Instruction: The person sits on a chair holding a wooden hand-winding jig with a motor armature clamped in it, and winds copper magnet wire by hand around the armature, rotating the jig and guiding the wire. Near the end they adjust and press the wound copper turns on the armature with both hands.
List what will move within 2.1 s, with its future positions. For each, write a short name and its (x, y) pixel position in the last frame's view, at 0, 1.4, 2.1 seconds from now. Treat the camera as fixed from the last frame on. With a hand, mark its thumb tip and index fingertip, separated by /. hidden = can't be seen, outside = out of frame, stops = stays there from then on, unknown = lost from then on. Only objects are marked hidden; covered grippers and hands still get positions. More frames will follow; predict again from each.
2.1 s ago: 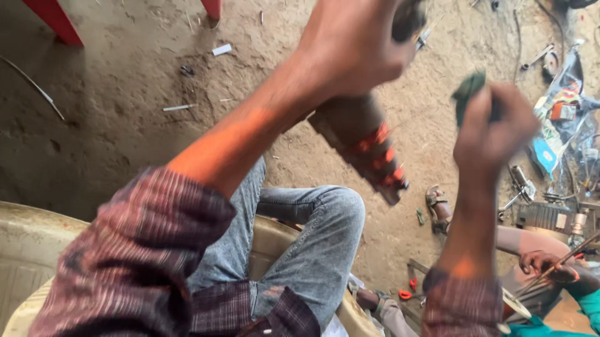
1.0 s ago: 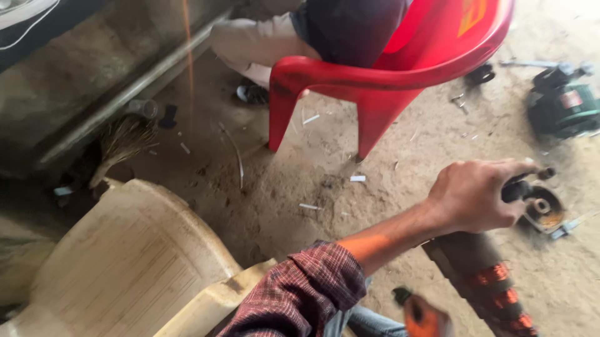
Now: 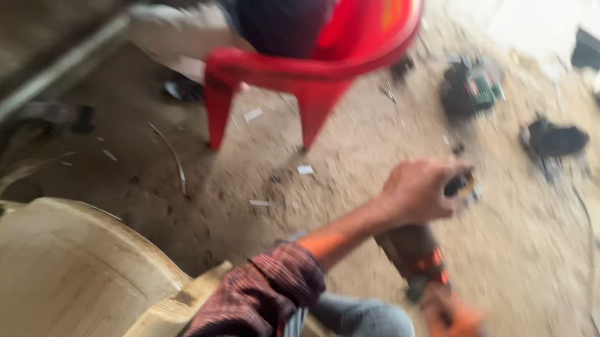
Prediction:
wooden winding jig with copper coils: (411, 247) (422, 249) (412, 260)
small green cloth: (415, 291) (382, 283) (442, 257)
left hand: (456, 201)/(471, 164) (463, 199)/(486, 169) (456, 210)/(480, 182)
right hand: (431, 289)/(430, 284) (390, 279)/(386, 278) (442, 252)/(441, 258)

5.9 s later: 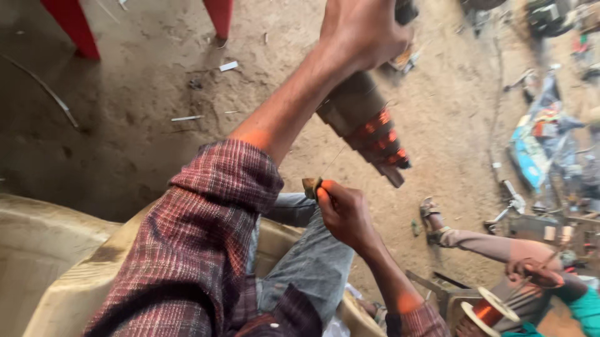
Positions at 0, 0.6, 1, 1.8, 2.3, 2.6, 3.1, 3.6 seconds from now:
wooden winding jig with copper coils: (354, 108) (348, 121) (352, 133) (358, 167) (357, 139) (379, 144) (368, 155) (371, 154)
small green cloth: (311, 187) (354, 175) (392, 163) (376, 205) (309, 178) (324, 220) (353, 206) (381, 193)
left hand: (392, 30)/outside (402, 47)/(416, 4) (411, 62)/(428, 23) (422, 96)/(446, 42) (410, 56)/outside (436, 64)/(461, 4) (421, 81)/(451, 21) (430, 83)/(454, 24)
right hand: (320, 187)/(322, 191) (346, 137)/(347, 144) (409, 167)/(404, 168) (384, 206)/(380, 202) (314, 179)/(312, 179) (338, 234)/(338, 231) (331, 176)/(334, 182) (393, 205)/(394, 208)

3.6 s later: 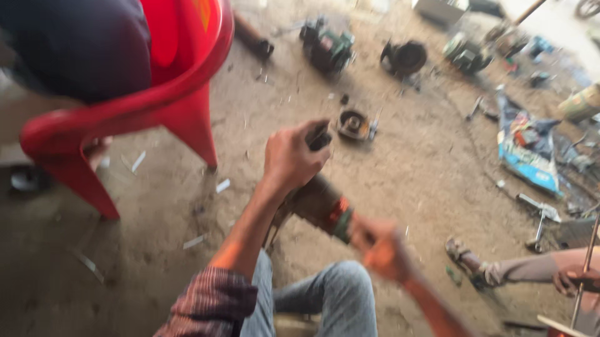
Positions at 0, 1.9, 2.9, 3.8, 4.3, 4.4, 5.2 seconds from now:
wooden winding jig with copper coils: (315, 200) hidden (333, 208) (321, 199) (315, 196) (312, 200) (278, 189)
small green cloth: (343, 227) (277, 285) (349, 262) (313, 264) (299, 264) (303, 271) (268, 274)
right hand: (355, 232)/(356, 234) (285, 294)/(281, 295) (364, 265)/(354, 266) (323, 222)/(325, 222) (305, 270)/(304, 268) (312, 272)/(310, 270) (277, 276)/(280, 276)

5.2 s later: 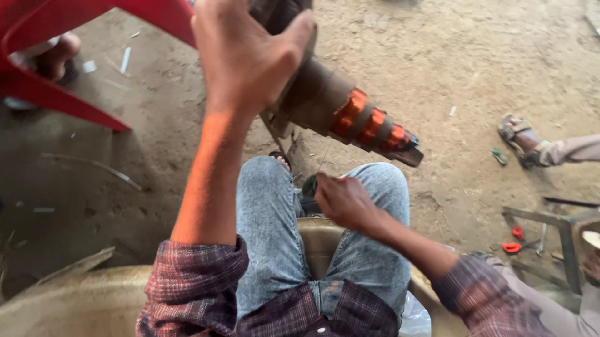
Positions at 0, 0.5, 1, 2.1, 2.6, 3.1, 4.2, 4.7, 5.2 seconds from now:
wooden winding jig with copper coils: (319, 97) (339, 126) (321, 84) hidden (300, 125) hidden (348, 227) (316, 178) (307, 187)
small green cloth: (310, 185) (424, 55) hidden (304, 186) (382, 59) (336, 141) (377, 238) (321, 234) (330, 260)
left hand: (307, 17)/outside (339, 62)/(333, 5) outside unknown
right hand: (320, 188)/(323, 186) (429, 67)/(420, 69) (336, 115)/(335, 124) (309, 191)/(312, 187) (390, 52)/(385, 55) (340, 141)/(334, 142) (402, 224)/(391, 216) (333, 240)/(328, 234) (334, 268)/(332, 264)

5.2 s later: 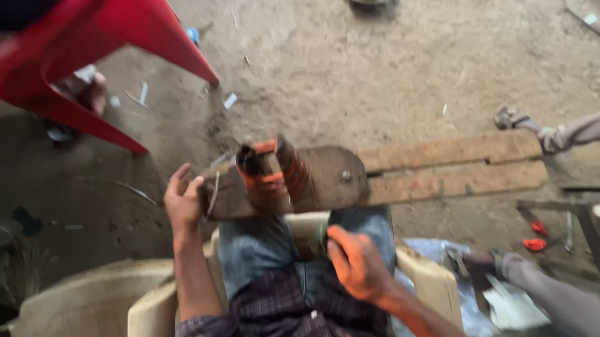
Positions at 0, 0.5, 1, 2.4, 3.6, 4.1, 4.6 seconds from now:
wooden winding jig with copper coils: (305, 180) (311, 174) (307, 172) (306, 192) (310, 198) (306, 203) (309, 204)
small green cloth: (322, 234) (348, 237) (387, 219) (418, 141) (465, 132) (472, 199) (550, 218)
left hand: (196, 175)/(190, 159) (284, 136)/(289, 143) (270, 157)/(276, 159) (248, 189)/(257, 187) (264, 208)/(270, 205) (258, 218)/(265, 214) unknown
right hand: (327, 241)/(325, 238) (344, 249)/(343, 242) (384, 223)/(379, 216) (420, 146)/(419, 136) (470, 138)/(467, 134) (480, 204)/(474, 197) (552, 233)/(541, 220)

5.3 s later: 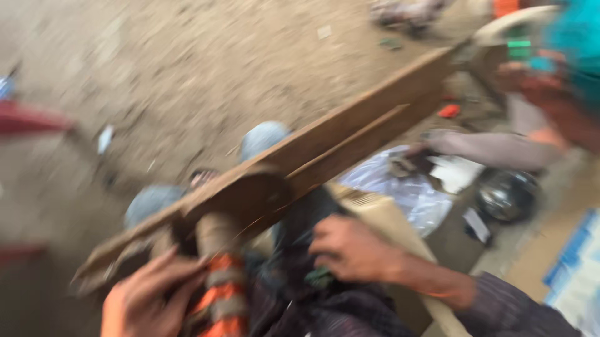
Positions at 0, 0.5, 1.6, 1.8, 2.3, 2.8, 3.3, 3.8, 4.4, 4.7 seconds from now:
wooden winding jig with copper coils: (234, 208) (222, 222) (200, 228) (212, 225) (242, 208) (243, 204) (235, 206) (188, 186) (219, 197) (241, 198)
small green cloth: (321, 278) hidden (334, 273) (334, 273) (334, 273) (334, 273) hidden hidden hidden hidden
left hand: (198, 279)/(199, 265) (215, 278)/(212, 260) (149, 311)/(165, 290) (157, 310)/(172, 287) (205, 277)/(208, 263) (226, 272)/(223, 257) (230, 265)/(229, 250) (229, 239)/(230, 223) (229, 250)/(227, 236) (232, 258)/(230, 246)
right hand: (322, 266)/(317, 255) (261, 262)/(232, 247) (279, 256)/(272, 247) (285, 234)/(280, 226) (305, 202)/(301, 197) (267, 241)/(253, 223) (265, 239)/(251, 228) (265, 161)/(256, 156) (280, 191)/(268, 193) (280, 216)/(266, 218)

